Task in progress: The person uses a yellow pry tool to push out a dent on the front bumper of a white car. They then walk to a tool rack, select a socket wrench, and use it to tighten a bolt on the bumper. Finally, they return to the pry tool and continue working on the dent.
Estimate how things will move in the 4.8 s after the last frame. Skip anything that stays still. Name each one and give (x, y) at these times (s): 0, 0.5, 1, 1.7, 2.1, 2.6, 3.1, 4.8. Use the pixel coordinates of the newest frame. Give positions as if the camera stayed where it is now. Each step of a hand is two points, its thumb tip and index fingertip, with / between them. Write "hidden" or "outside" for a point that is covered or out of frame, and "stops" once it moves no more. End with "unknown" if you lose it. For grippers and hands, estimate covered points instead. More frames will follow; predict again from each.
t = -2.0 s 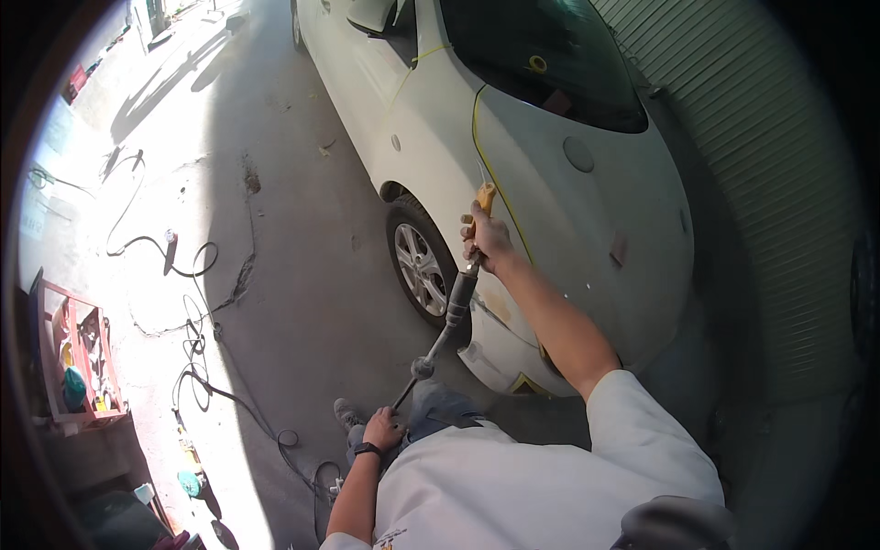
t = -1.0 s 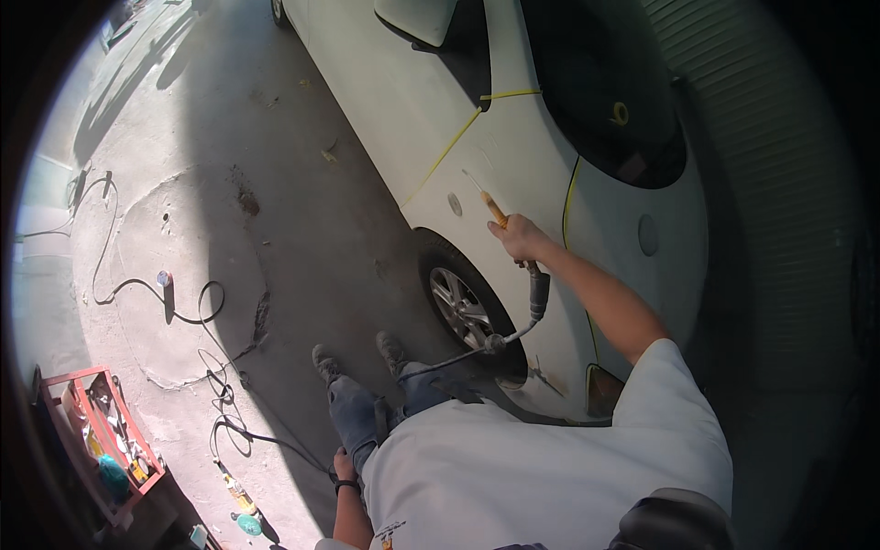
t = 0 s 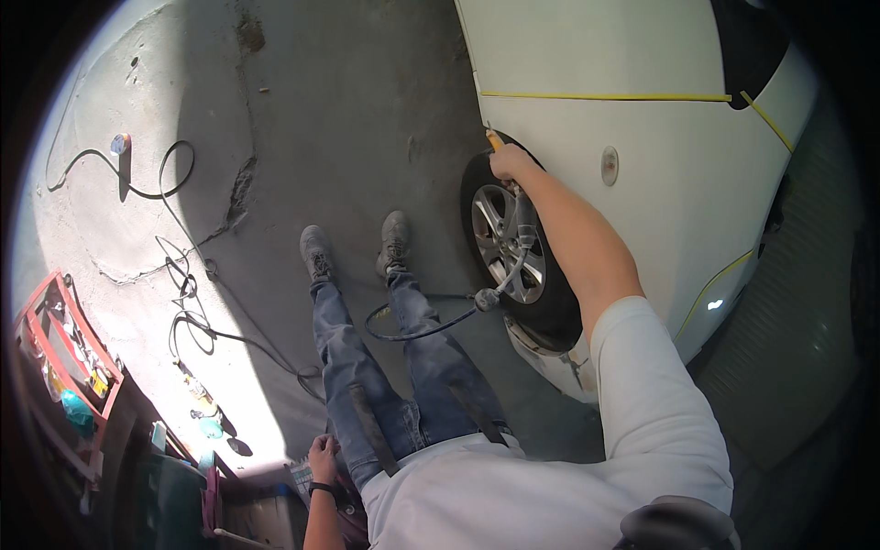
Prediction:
yellow air blow gun with long metal nozzle: (495, 142) (506, 174) (567, 325) (530, 401) (491, 435) (521, 454) (530, 416) (548, 410)
dark blue air hose with inline filter: (485, 298) (447, 326) (481, 399) (471, 458) (445, 477) (484, 492) (514, 418) (510, 440)
left hand: (329, 437)/(333, 438) (315, 400)/(319, 401) (213, 298)/(216, 297) (254, 323)/(254, 320) (320, 352)/(321, 338) (496, 356)/(505, 330) (545, 353)/(558, 335) (551, 335)/(565, 326)
right hand: (500, 168)/(500, 171) (493, 190)/(509, 206) (555, 337)/(558, 344) (533, 411)/(529, 411) (489, 444)/(485, 441) (520, 458)/(510, 457) (525, 417)/(529, 410) (542, 414)/(539, 410)

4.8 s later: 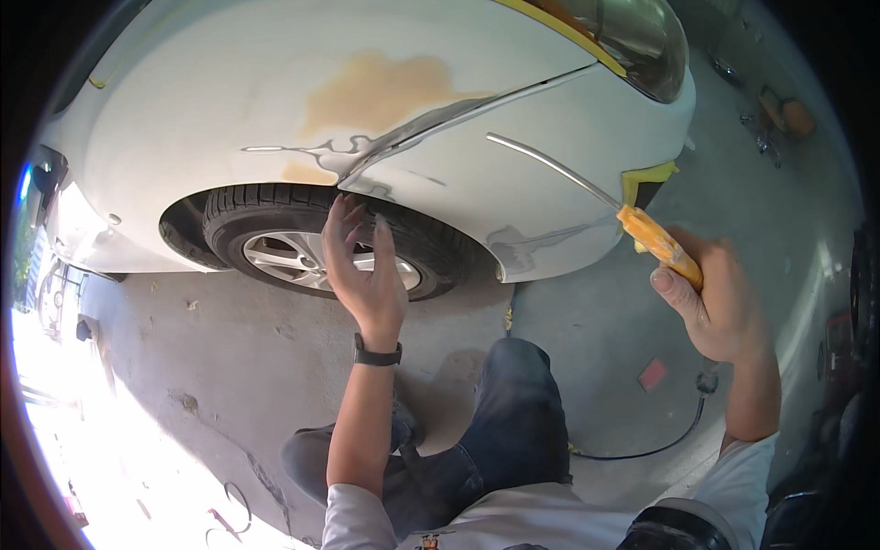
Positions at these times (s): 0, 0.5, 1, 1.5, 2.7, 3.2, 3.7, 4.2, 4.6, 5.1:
yellow air blow gun with long metal nozzle: (655, 242) (580, 205) (604, 195) (617, 209) (541, 216) (594, 251) (591, 257) (602, 283) (579, 257) (601, 258)
dark blue air hose with inline filter: (690, 429) (663, 437) (673, 470) (673, 486) (652, 481) (651, 491) (629, 507) (622, 545) (620, 472) (641, 501)
left hand: (376, 219)/(343, 191) (386, 202)/(368, 176) (399, 198)/(372, 178) (399, 206)/(376, 177) (398, 207)/(373, 180) (433, 212)/(406, 164) (402, 200)/(414, 164) (445, 186)/(438, 161) (402, 185)/(409, 159) (378, 187)/(411, 159)
right hand: (646, 271)/(659, 271) (569, 240)/(620, 236) (589, 234)/(645, 226) (598, 241)/(657, 235) (551, 256)/(609, 235) (582, 289)/(641, 279) (573, 299)/(643, 297) (582, 323)/(652, 316) (570, 297)/(610, 259) (595, 309)/(635, 286)

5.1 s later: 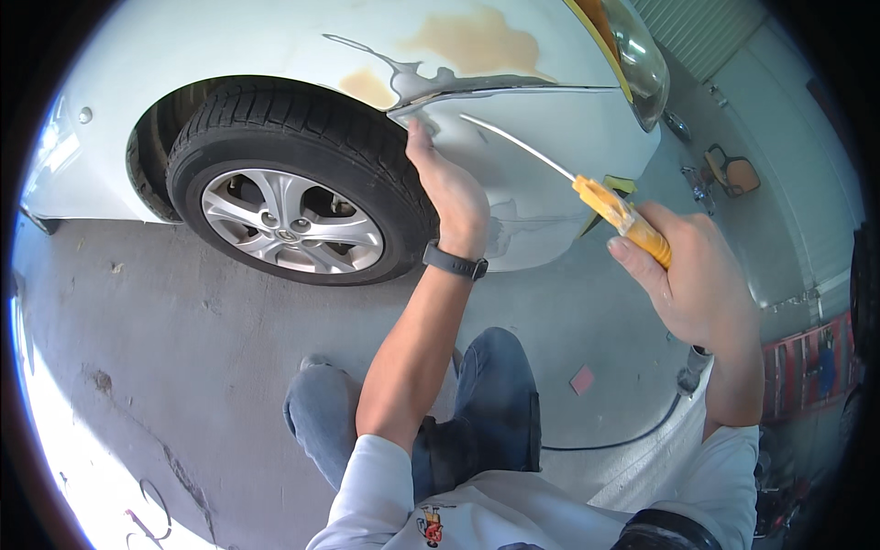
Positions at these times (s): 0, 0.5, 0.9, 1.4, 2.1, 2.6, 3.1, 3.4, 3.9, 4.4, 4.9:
yellow air blow gun with long metal nozzle: (617, 216) (615, 226) (618, 244) (616, 254) (598, 279) (591, 285) (580, 278) (599, 289) (603, 289) (605, 282) (635, 288)
dark blue air hose with inline filter: (665, 418) (673, 391) (670, 388) (670, 394) (645, 382) (621, 351) (620, 351) (634, 369) (640, 369) (639, 382) (646, 400)
left hand: (406, 133)/(431, 123) (399, 122)/(417, 102) (398, 118)/(431, 100) (412, 112)/(428, 107) (363, 103)/(347, 98) (355, 106)/(344, 96) (365, 93)/(344, 98) (364, 109)/(351, 101) (361, 107)/(355, 97) (382, 105)/(359, 102) (438, 148)/(408, 103)
right hand: (616, 250)/(636, 243) (611, 254)/(629, 244) (611, 267)/(629, 264) (613, 280)/(632, 283) (600, 300)/(609, 303) (595, 304)/(600, 304) (582, 303)/(590, 299) (595, 310)/(606, 312) (600, 307)/(607, 310) (598, 299)/(608, 312) (632, 300)/(631, 317)

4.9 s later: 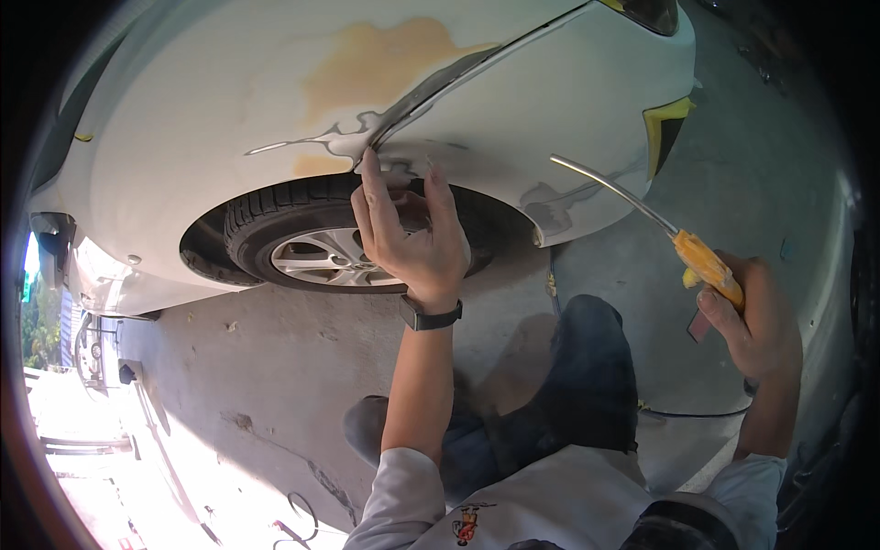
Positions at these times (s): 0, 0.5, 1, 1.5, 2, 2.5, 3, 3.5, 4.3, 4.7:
yellow air blow gun with long metal nozzle: (704, 265) (702, 265) (704, 269) (485, 249) (505, 253) (511, 278) (590, 267) (636, 182) (539, 361) (616, 323)
dark blue air hose with inline filter: (715, 415) (720, 413) (721, 420) (658, 414) (685, 410) (708, 406) (724, 411) (760, 408) (705, 414) (707, 430)
left hand: (430, 170)/(370, 148) (479, 172)/(446, 150) (392, 178)/(369, 172) (355, 202)/(369, 175) (422, 196)/(456, 173) (444, 233)/(482, 216) (456, 156)/(424, 95) (532, 138)/(507, 60) (338, 217)/(310, 201) (457, 221)/(461, 177)
right hand: (696, 291)/(708, 297) (699, 294)/(709, 295) (689, 299)/(703, 294) (504, 289)/(552, 262) (514, 301)/(563, 284) (529, 319)/(561, 296) (608, 303)/(626, 292) (671, 209)/(675, 232) (580, 390)/(583, 374) (630, 331)/(630, 341)

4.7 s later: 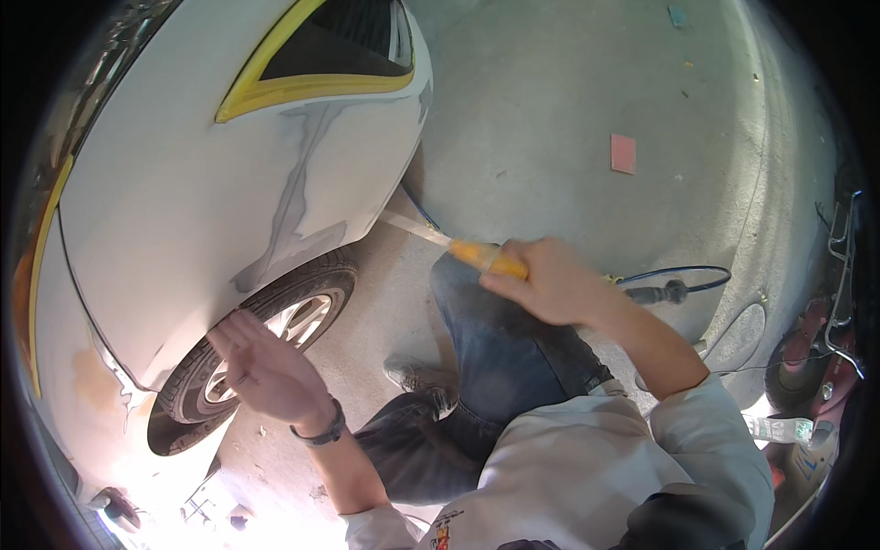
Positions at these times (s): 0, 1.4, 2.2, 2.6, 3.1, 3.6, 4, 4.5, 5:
yellow air blow gun with long metal nozzle: (484, 257) (570, 229) (570, 229) (570, 229) hidden hidden hidden hidden hidden
dark blue air hose with inline filter: (692, 287) (648, 350) (648, 350) (648, 350) hidden hidden hidden hidden hidden
left hand: (225, 355)/(209, 308) (492, 366)/(513, 344) (455, 331)/(467, 323) (420, 401)/(420, 370) (601, 439)/(598, 413) (583, 421)/(580, 402) (594, 424)/(591, 403) (585, 513)/(591, 492) outside/(570, 541)
right hand: (485, 277)/(510, 268) (493, 387)/(515, 319) outside outside outside outside outside outside outside

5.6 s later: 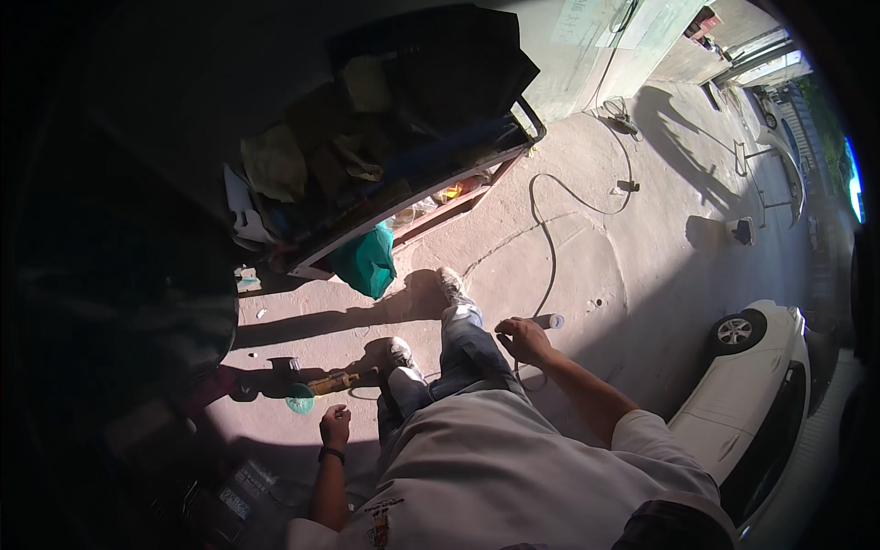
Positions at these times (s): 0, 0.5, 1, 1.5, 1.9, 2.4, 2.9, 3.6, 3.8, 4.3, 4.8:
left hand: (347, 412)/(344, 408) (458, 421)/(456, 422) (477, 399)/(477, 400) (489, 446)/(489, 447) (480, 451)/(479, 452) (473, 454)/(473, 456) (461, 427)/(461, 429) (453, 411)/(452, 414) (446, 423)/(445, 426) (444, 427)/(443, 429) (487, 433)/(485, 433)
right hand: (502, 335)/(499, 330) (429, 196)/(415, 194) (458, 190)/(447, 176) (462, 174)/(450, 164) (444, 198)/(435, 186) (502, 149)/(504, 157) (511, 162)/(500, 161) (513, 160)/(502, 151) (503, 162)/(492, 151) (516, 272)/(507, 276) (493, 254)/(488, 255)

